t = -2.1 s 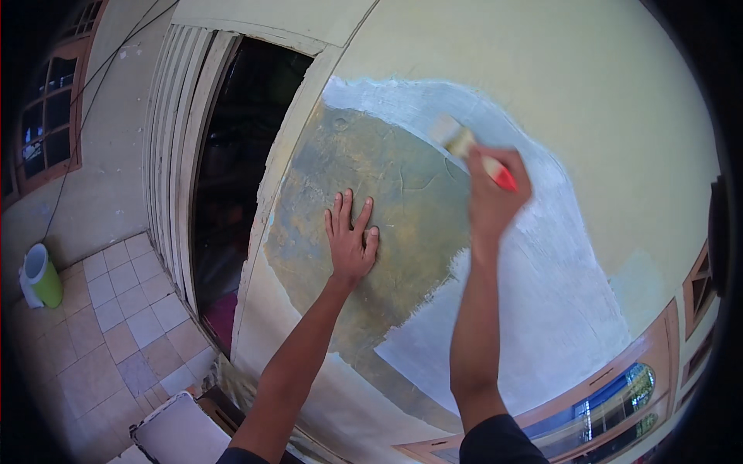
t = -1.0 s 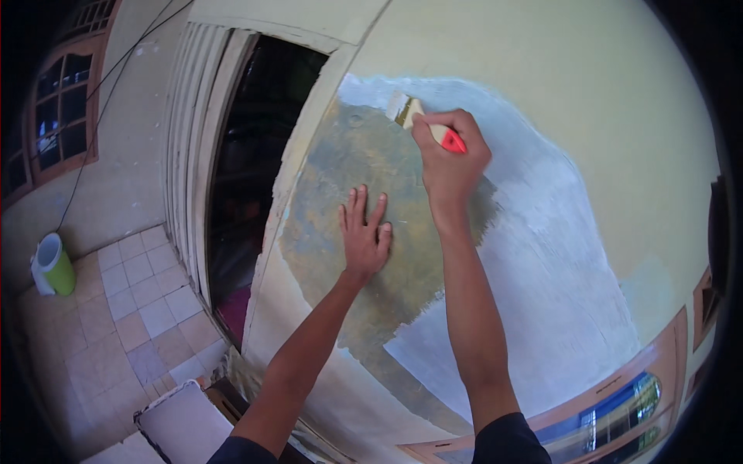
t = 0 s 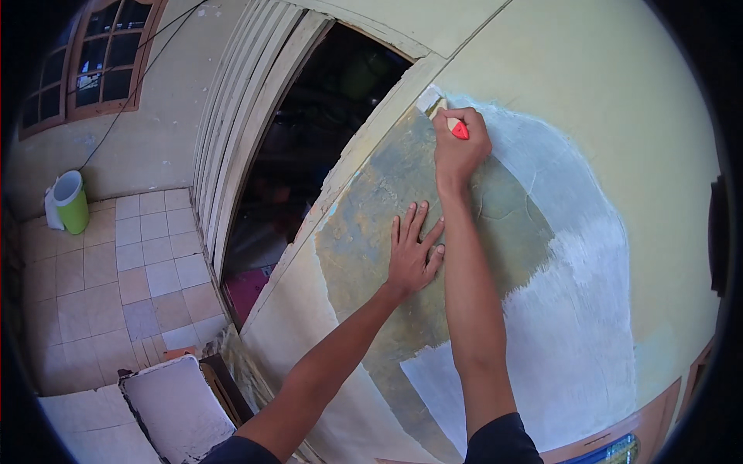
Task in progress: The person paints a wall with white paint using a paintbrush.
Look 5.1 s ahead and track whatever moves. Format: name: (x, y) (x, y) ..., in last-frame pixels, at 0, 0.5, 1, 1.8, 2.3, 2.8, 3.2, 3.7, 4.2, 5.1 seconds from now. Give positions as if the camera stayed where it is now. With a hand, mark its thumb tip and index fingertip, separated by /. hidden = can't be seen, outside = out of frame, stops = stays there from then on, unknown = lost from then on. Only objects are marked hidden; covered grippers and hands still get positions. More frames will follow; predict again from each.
paintbrush with red-tipped handle: (443, 115) (440, 116) (433, 117) (426, 124) (445, 122) (453, 125) (468, 136) (496, 146) (555, 186) (436, 397)
right hand: (441, 113)/(448, 115) (437, 113)/(442, 116) (428, 117)/(435, 121) (423, 125)/(431, 129) (443, 124)/(451, 127) (450, 125)/(458, 130) (468, 138)/(476, 140) (493, 147)/(501, 148) (556, 184)/(561, 188) (433, 398)/(438, 404)

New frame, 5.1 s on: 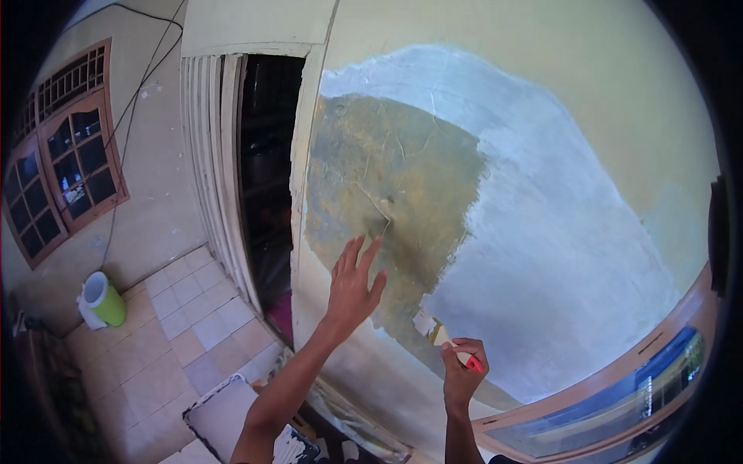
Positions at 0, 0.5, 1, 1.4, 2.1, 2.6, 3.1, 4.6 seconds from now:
paintbrush with red-tipped handle: (448, 342) (399, 376) (341, 401) (295, 427) (265, 431) (257, 414) (256, 396) (255, 459)
left hand: (382, 272)/(374, 239) (341, 411)/(329, 393) (306, 462)/(289, 452) outside outside stops
right hand: (446, 344)/(453, 349) (399, 376)/(407, 368) (342, 401)/(344, 396) (299, 427)/(297, 424) (269, 438)/(263, 437) (256, 415)/(252, 411) (256, 400)/(254, 395) (258, 455)/(256, 454)

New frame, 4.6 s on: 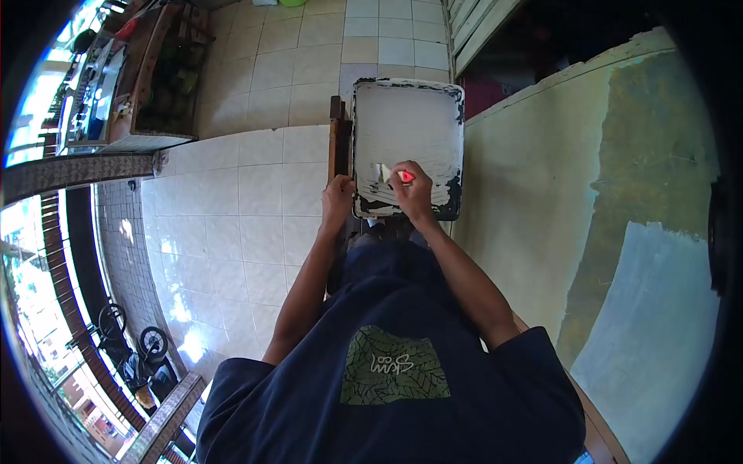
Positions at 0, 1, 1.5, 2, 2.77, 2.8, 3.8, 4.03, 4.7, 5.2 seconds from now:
paintbrush with red-tipped handle: (391, 174) (438, 160) (434, 158) (429, 151) (400, 148) (404, 145) (412, 166) (411, 137) (377, 109) (371, 161)
right hand: (397, 172)/(398, 170) (433, 170)/(431, 160) (427, 170)/(425, 158) (424, 161)/(423, 151) (402, 160)/(401, 150) (405, 155)/(404, 147) (411, 166)/(416, 166) (408, 132)/(414, 132) (367, 102)/(384, 106) (362, 151)/(377, 155)

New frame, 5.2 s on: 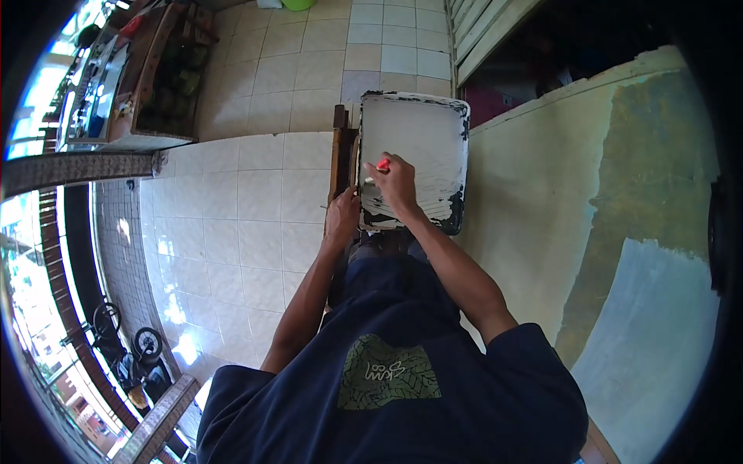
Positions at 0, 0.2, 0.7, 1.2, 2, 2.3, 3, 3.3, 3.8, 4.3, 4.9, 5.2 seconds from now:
paintbrush with red-tipped handle: (375, 174) (376, 145) (400, 179) (438, 146) (408, 161) (454, 169) (447, 166) (453, 156) (425, 172) (444, 165) (481, 167) (485, 169)
right hand: (366, 164)/(381, 168) (365, 141)/(379, 142) (396, 177)/(404, 177) (439, 149)/(442, 146) (409, 169)/(407, 159) (449, 180)/(449, 169) (445, 162)/(447, 162) (452, 158)/(453, 155) (426, 184)/(419, 174) (447, 163)/(451, 162) (484, 162)/(488, 164) (487, 164)/(492, 166)

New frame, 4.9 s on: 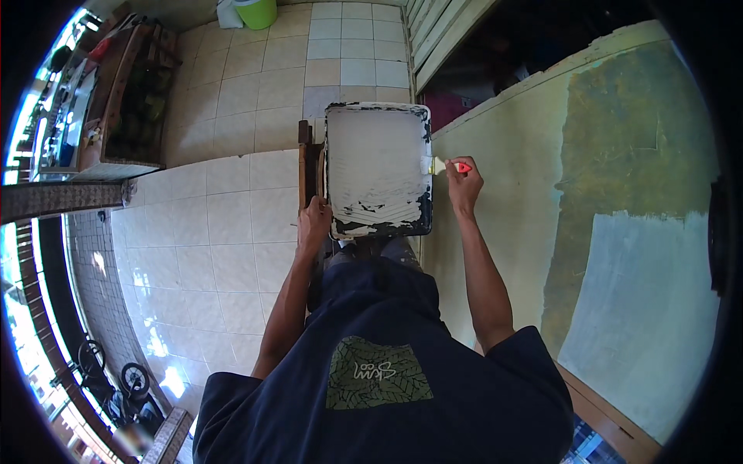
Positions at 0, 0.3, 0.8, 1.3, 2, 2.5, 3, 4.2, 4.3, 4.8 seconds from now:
paintbrush with red-tipped handle: (446, 166) (450, 167) (453, 156) (442, 162) (453, 164) (445, 175) (461, 161) (466, 146) (450, 146) (406, 177)
right hand: (447, 161)/(452, 162) (451, 162)/(456, 164) (455, 156)/(459, 156) (455, 172)/(452, 173) (466, 176)/(464, 176) (452, 179)/(455, 178) (470, 161)/(473, 160) (479, 137)/(483, 144) (458, 144)/(462, 147) (413, 178)/(414, 175)

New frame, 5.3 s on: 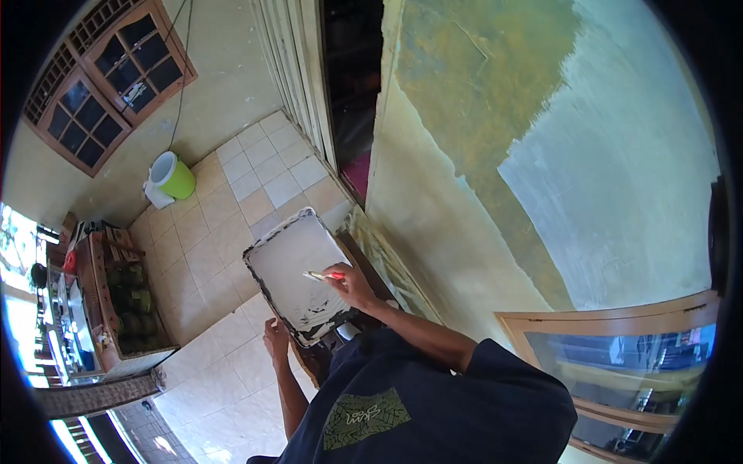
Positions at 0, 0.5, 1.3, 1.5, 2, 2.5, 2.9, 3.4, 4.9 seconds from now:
paintbrush with red-tipped handle: (324, 276) (361, 227) outside outside outside outside outside outside outside
left hand: (279, 323)/(275, 322) (275, 292)/(258, 285) (481, 53)/(461, 31) (481, 56)/(464, 34) stops
right hand: (325, 280)/(324, 276) (364, 236)/(367, 229) outside outside outside outside outside outside outside

